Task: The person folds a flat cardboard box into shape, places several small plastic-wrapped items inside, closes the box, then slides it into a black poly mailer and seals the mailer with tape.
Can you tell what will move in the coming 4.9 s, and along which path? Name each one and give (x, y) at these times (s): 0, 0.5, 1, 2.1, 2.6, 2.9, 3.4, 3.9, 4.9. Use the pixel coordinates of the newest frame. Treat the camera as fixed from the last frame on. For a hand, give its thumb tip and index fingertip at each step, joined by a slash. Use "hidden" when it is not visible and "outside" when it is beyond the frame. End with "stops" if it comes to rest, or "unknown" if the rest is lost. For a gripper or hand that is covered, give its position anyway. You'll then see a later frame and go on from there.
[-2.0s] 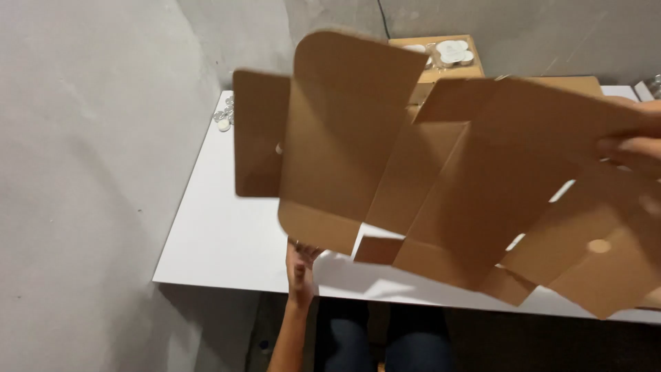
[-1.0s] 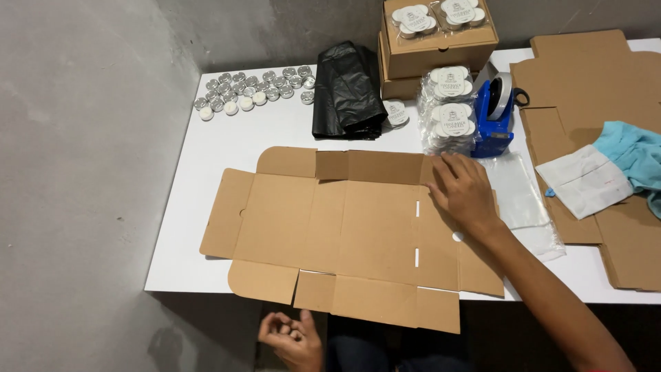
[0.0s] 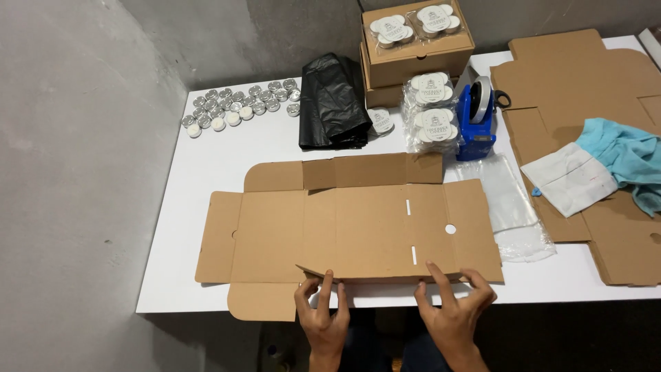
brown cardboard mailer box: (346, 231) (343, 230) (347, 232) (349, 233) (348, 236) (353, 235) (354, 233) (345, 232) (332, 227)
left hand: (336, 282)/(331, 272) (332, 294)/(300, 259) (322, 174)/(321, 151) (371, 166)/(401, 153) (378, 156)/(398, 158) (386, 167)/(407, 164) (377, 174)/(408, 172) (390, 178)/(406, 132) (338, 282)/(286, 233)
right hand: (428, 279)/(430, 264) (402, 284)/(415, 267) (404, 286)/(418, 267) (408, 287)/(424, 265) (417, 285)/(443, 263) (414, 288)/(435, 259) (421, 279)/(430, 257) (419, 277)/(448, 270) (432, 257)/(427, 259)

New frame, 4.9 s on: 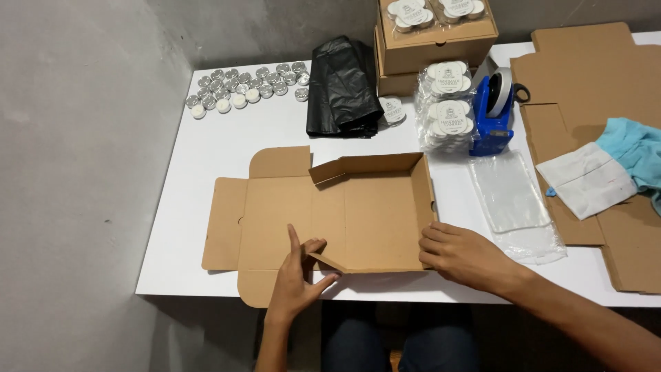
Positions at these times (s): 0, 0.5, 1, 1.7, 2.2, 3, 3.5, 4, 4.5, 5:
brown cardboard mailer box: (336, 220) (338, 219) (339, 219) (348, 219) stops
plastic-wrapped tealight pack: (449, 116) (449, 116) (449, 116) (449, 116) (452, 116) (423, 185) (420, 242) stops
left hand: (340, 276)/(288, 224) (331, 271)/(318, 232) (331, 270)/(321, 235) (340, 271)/(331, 235) stops
right hand: (437, 255)/(432, 257) (431, 251)/(441, 256) (424, 200)/(426, 204) (470, 120)/(482, 109) (452, 118)/(479, 115) (427, 186)/(411, 154) (426, 237)/(403, 224) (410, 177)/(403, 162) (456, 119)/(476, 128) (471, 109)/(487, 88)

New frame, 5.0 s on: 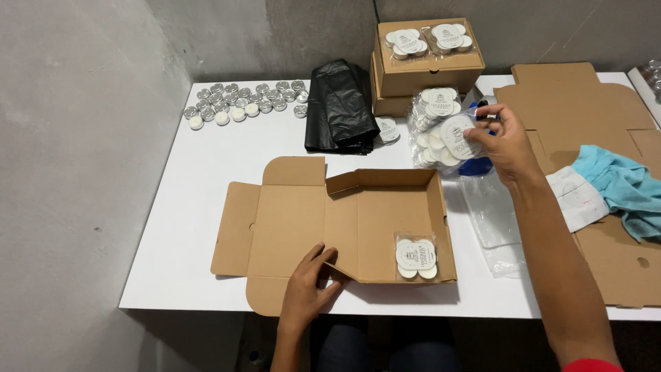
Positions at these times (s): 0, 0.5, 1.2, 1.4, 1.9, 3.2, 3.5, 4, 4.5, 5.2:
plastic-wrapped tealight pack: (453, 138) (405, 211) (408, 217) (408, 218) (412, 209) stops
plastic-wrapped tealight pack: (440, 101) (440, 101) (440, 101) (440, 101) (438, 101) (414, 256) (416, 259) (417, 260) (418, 254) (418, 254)
right hand: (464, 131)/(478, 113) (405, 204)/(393, 192) (405, 220)/(398, 220) (404, 219)/(394, 216) (446, 100)/(466, 102) (416, 250)/(387, 238) (407, 248)/(388, 251) (400, 255)/(378, 250) (435, 113)/(460, 129) (448, 119)/(449, 95)

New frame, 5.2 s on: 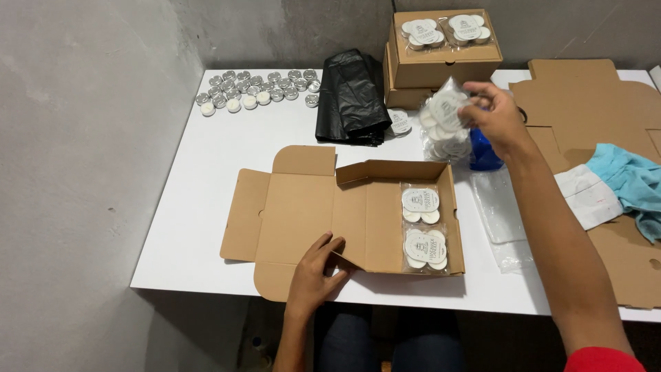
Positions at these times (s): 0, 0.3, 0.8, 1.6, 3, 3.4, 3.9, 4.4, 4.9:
plastic-wrapped tealight pack: (446, 110) (420, 199) stops
plastic-wrapped tealight pack: (448, 146) (448, 146) (448, 146) (448, 146) (426, 182) (424, 246) stops
right hand: (461, 112)/(463, 88) (427, 186)/(413, 181) (419, 193)/(395, 180) (414, 211)/(401, 211) (435, 194)/(431, 161) (443, 248)/(426, 228) (418, 263)/(403, 259) (421, 168)/(420, 147) (440, 145)/(473, 130)

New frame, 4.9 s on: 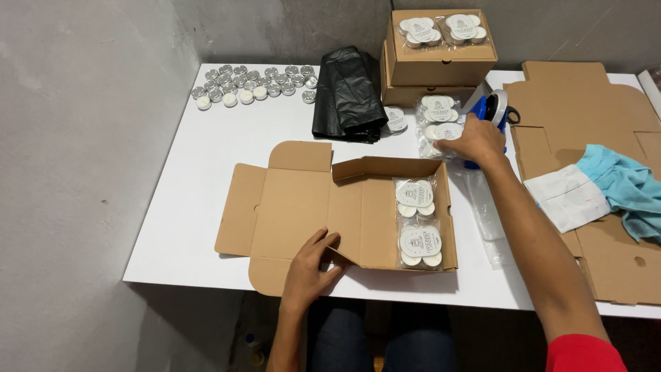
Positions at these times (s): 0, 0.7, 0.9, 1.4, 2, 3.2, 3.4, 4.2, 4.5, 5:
plastic-wrapped tealight pack: (443, 135) (438, 146) (415, 188) (415, 199) (416, 202) (417, 193) stops
plastic-wrapped tealight pack: (439, 107) (439, 107) (439, 107) (439, 107) (439, 107) (441, 102) (444, 100) (374, 237) (377, 244) (376, 246)
right hand: (435, 143)/(467, 130) (443, 145)/(445, 117) (415, 182)/(405, 169) (413, 192)/(388, 179) (404, 194)/(392, 195) (433, 109)/(460, 95) (450, 101)/(464, 89) (381, 236)/(361, 213) (388, 235)/(355, 220) (381, 250)/(365, 252)

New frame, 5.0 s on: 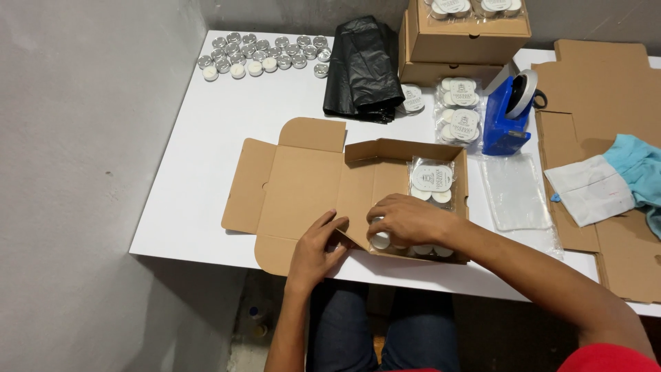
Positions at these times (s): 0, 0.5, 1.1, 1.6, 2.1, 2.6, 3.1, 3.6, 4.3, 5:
plastic-wrapped tealight pack: (459, 92) (458, 90) (469, 81) (389, 164) (388, 186) (389, 184) (389, 184) (389, 184) hidden hidden
plastic-wrapped tealight pack: (459, 125) (459, 125) (459, 125) (459, 125) (459, 125) (459, 125) (465, 114) (402, 149) (385, 187) (392, 180)
right hand: (389, 235)/(373, 236) (452, 90)/(479, 76) (477, 80)/(491, 62) (397, 160)/(372, 135) (390, 186)/(374, 186) (449, 99)/(462, 86) (457, 117)/(471, 98) (401, 148)/(394, 131) (373, 199)/(369, 199) (460, 86)/(466, 71)

